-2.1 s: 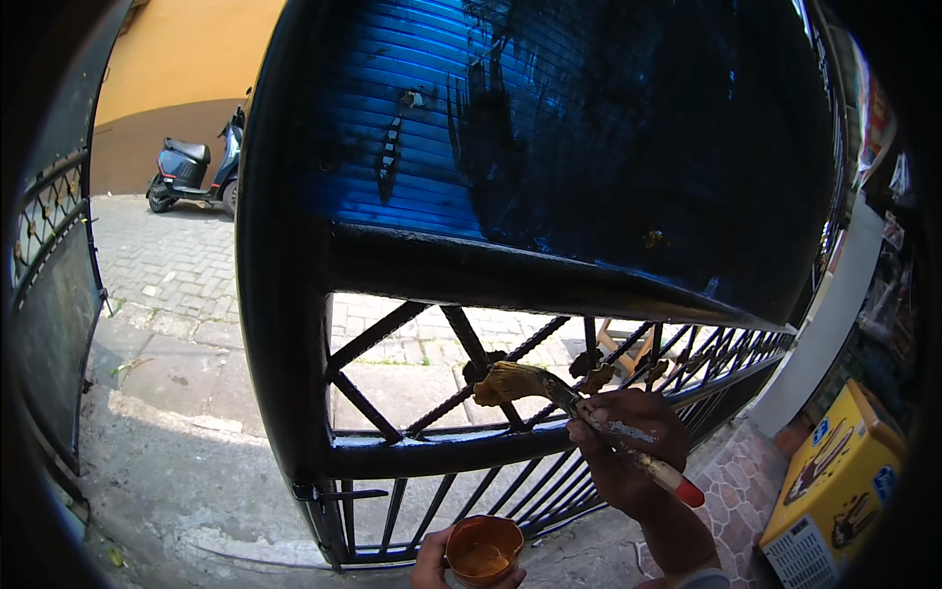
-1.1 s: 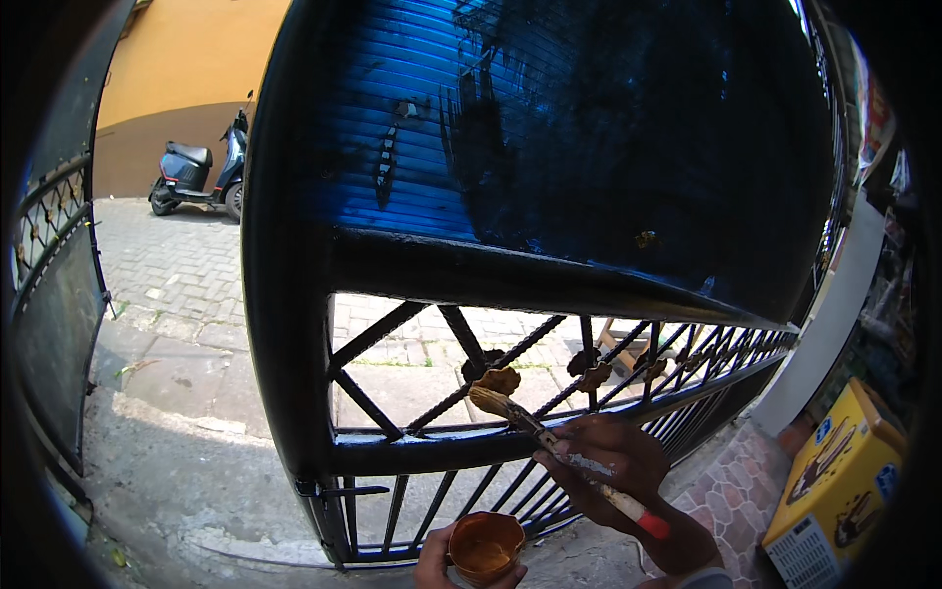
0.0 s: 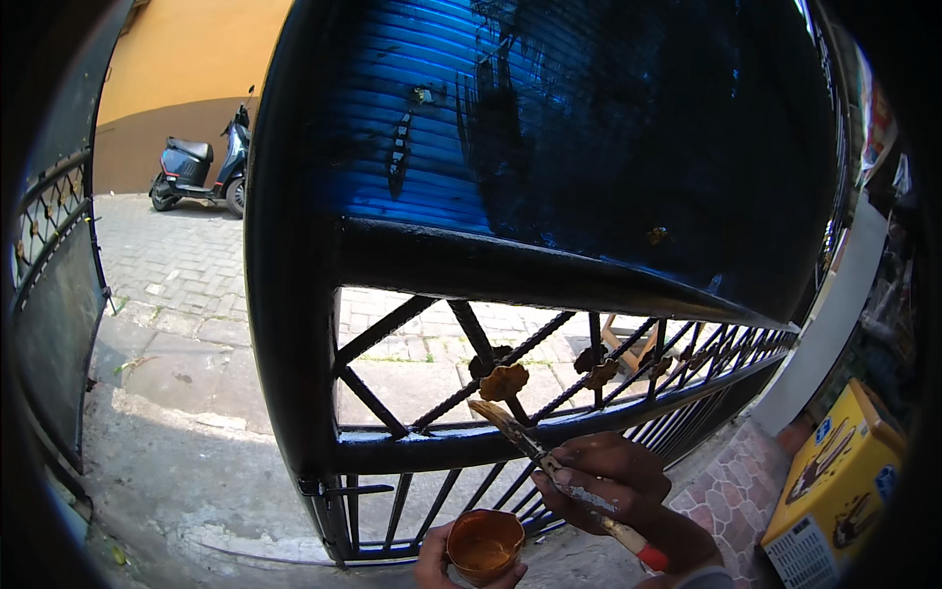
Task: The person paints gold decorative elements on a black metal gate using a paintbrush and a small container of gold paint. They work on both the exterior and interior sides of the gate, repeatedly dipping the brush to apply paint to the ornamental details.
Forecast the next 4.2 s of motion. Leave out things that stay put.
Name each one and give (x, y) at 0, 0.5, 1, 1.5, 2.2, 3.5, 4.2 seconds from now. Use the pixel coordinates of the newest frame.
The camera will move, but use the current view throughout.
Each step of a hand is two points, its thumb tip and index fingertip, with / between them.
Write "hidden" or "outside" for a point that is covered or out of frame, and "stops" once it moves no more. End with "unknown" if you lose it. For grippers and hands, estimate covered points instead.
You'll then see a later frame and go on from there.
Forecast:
paintbrush with red-tipped handle: (565, 480) (551, 491) (609, 479) (696, 496) (629, 549) (601, 546) (641, 498)
small cup of gold paint: (486, 546) (488, 547) (492, 551) (562, 544) (547, 551) (549, 553) (544, 546)
left hand: (527, 564)/(484, 527) (527, 566)/(482, 528) (531, 570)/(483, 530) (580, 556)/(545, 520) (567, 567)/(539, 523) (564, 570)/(547, 522) (561, 562)/(534, 520)
right hand: (529, 486)/(544, 470) (531, 488)/(533, 479) (569, 492)/(597, 476) (681, 506)/(700, 477) (607, 555)/(614, 538) (590, 550)/(602, 536) (621, 514)/(626, 498)

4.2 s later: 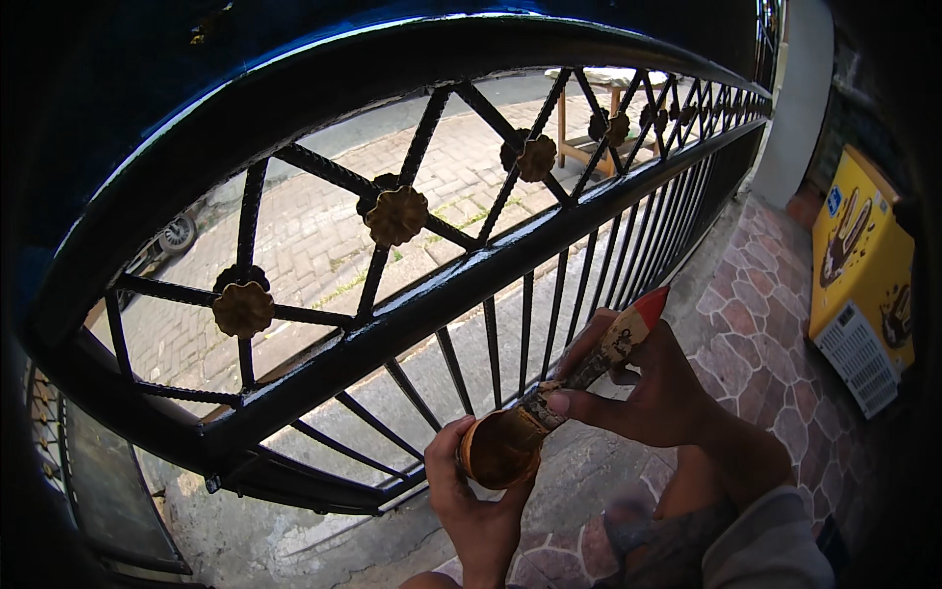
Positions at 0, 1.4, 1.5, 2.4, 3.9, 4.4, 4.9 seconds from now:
paintbrush with red-tipped handle: (583, 371) (588, 348) (591, 342) (594, 334) (558, 251) (535, 270) (512, 282)
small cup of gold paint: (499, 451) (475, 448) (479, 446) (486, 441) (467, 449) (446, 447) (440, 451)
left hand: (533, 462)/(470, 423) (518, 457)/(462, 422) (522, 459)/(463, 423) (524, 450)/(453, 417) (515, 459)/(439, 423) (494, 456)/(433, 419) (487, 460)/(424, 423)
right hand: (551, 408)/(561, 374) (557, 367)/(569, 341) (565, 358)/(578, 334) (582, 335)/(601, 320) (513, 272)/(555, 229) (491, 272)/(513, 249) (475, 281)/(489, 266)

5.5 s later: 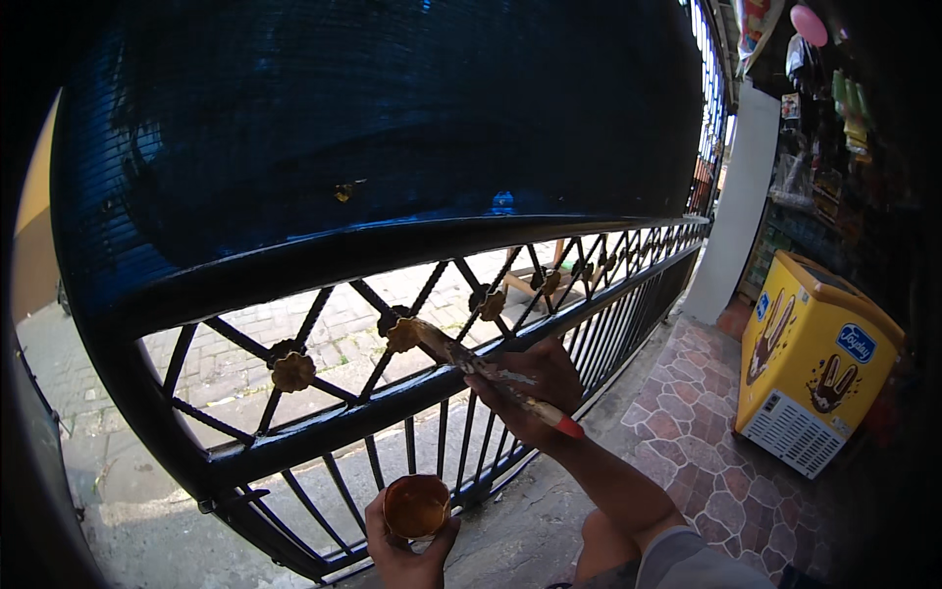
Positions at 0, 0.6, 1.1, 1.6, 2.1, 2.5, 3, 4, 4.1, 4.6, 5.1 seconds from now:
paintbrush with red-tipped handle: (493, 377) (490, 377) (476, 382) (491, 379) (469, 394) (478, 388) (457, 412) (466, 400) (479, 395) (470, 403) (484, 392)
small cup of gold paint: (415, 508) (426, 507) (434, 507) (429, 506) stops
right hand: (468, 374)/(486, 366) (458, 379)/(471, 371) (455, 387)/(466, 378) (471, 381)/(481, 372) (473, 403)/(456, 395) (472, 400)/(459, 392) (463, 412)/(453, 406) (461, 397)/(464, 393) (463, 395)/(470, 388) (461, 395)/(467, 391) (481, 399)/(473, 390)

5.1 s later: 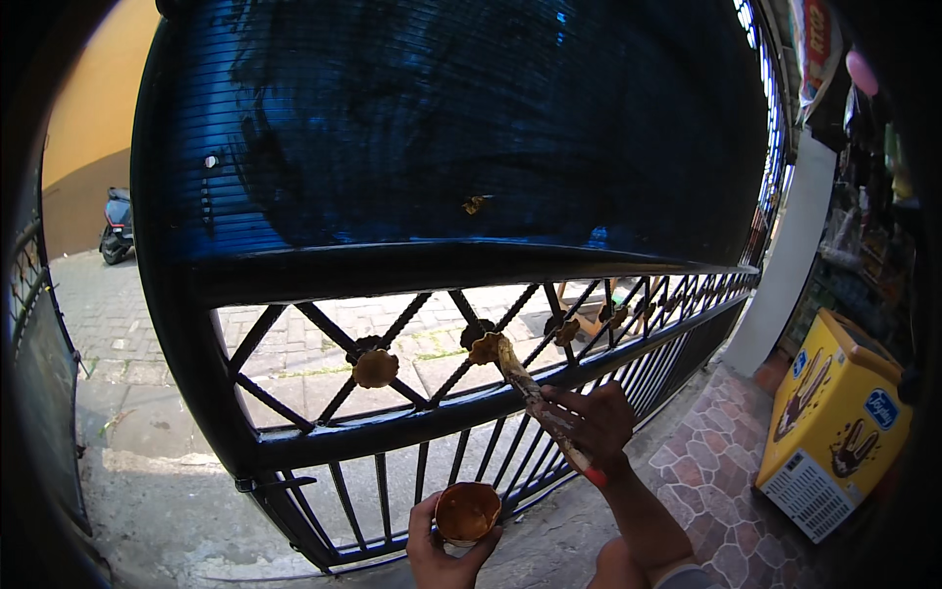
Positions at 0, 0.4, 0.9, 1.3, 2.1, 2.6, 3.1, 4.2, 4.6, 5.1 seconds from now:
paintbrush with red-tipped handle: (549, 412) (553, 414) (561, 412) (561, 402) (556, 405) (577, 387) (595, 379) (556, 392) (575, 389) (569, 394)
right hand: (543, 419)/(540, 409) (552, 414)/(540, 409) (554, 415)/(550, 405) (562, 407)/(567, 402) (551, 409)/(553, 396) (556, 391)/(563, 383) (568, 381)/(585, 372) (533, 398)/(550, 388) (544, 394)/(558, 385) (545, 393)/(561, 383)

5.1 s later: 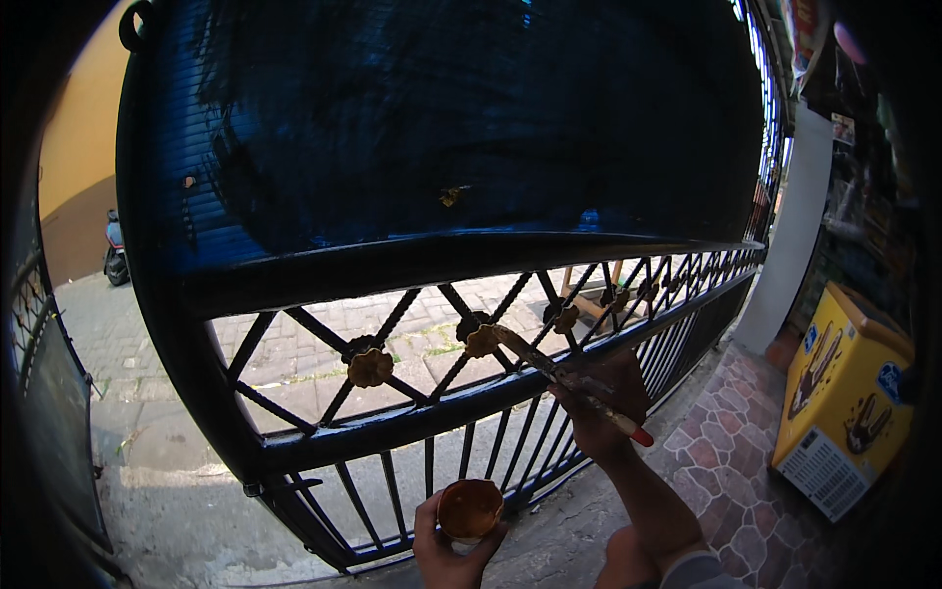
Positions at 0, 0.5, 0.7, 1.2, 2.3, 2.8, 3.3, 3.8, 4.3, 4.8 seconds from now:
paintbrush with red-tipped handle: (571, 383) (640, 343) (634, 339) (619, 361) (592, 383) (600, 377) (600, 379) (700, 347) (613, 377) (691, 333)
small cup of gold paint: (469, 511) (462, 513) (467, 514) (466, 507) (470, 509) (462, 511) (459, 511) (480, 495) (532, 483) (599, 451)
left hand: (504, 525)/(456, 490) (499, 527)/(454, 494) (504, 527)/(461, 492) (501, 521)/(459, 487) (504, 524)/(460, 489) (499, 524)/(456, 489) (498, 523)/(455, 489) (514, 511)/(478, 477) (563, 498)/(528, 465) (629, 459)/(588, 440)
right hand: (547, 383)/(562, 372) (637, 344)/(650, 335) (623, 344)/(641, 335) (598, 366)/(612, 359) (577, 378)/(590, 372) (584, 372)/(599, 363) (581, 375)/(594, 366) (697, 347)/(703, 345) (611, 394)/(596, 390) (706, 347)/(679, 345)

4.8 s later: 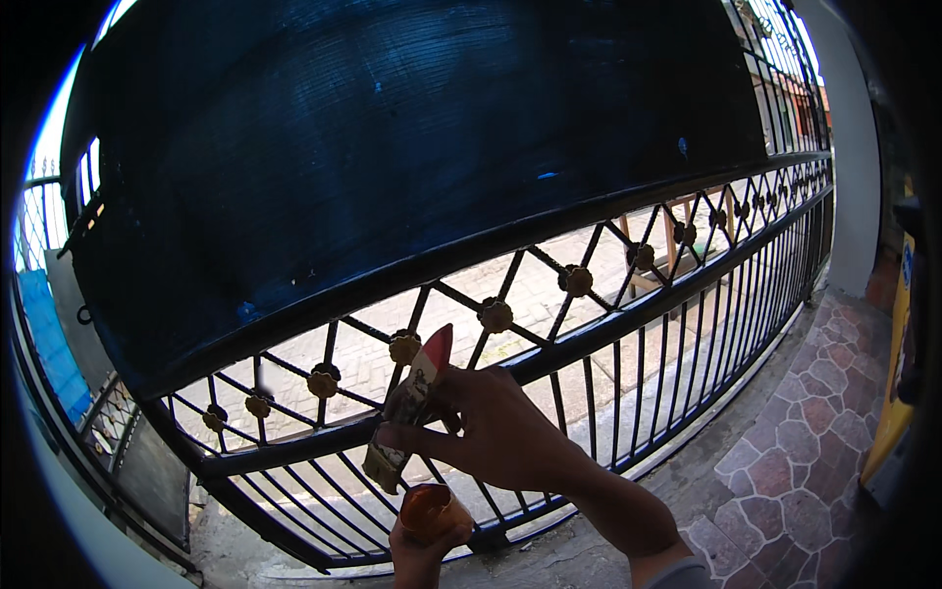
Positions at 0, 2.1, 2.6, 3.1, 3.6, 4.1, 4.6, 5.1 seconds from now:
paintbrush with red-tipped handle: (409, 403) (466, 475) (439, 486) (441, 485) (451, 459) (501, 391) (517, 401) (537, 388)
small cup of gold paint: (434, 515) (449, 473) (438, 472) (439, 476) (433, 479) (451, 476) (445, 474) (448, 467)
left hand: (472, 535)/(441, 499) (497, 499)/(457, 453) (486, 509)/(449, 460) (479, 506)/(443, 460) (481, 503)/(437, 459) (484, 489)/(450, 451) stops
right hand: (389, 433)/(411, 417) (472, 466)/(476, 453) (467, 470)/(460, 451) (462, 474)/(466, 459) (460, 461)/(473, 448) (488, 399)/(495, 396) (497, 420)/(507, 401) (515, 395)/(532, 386)

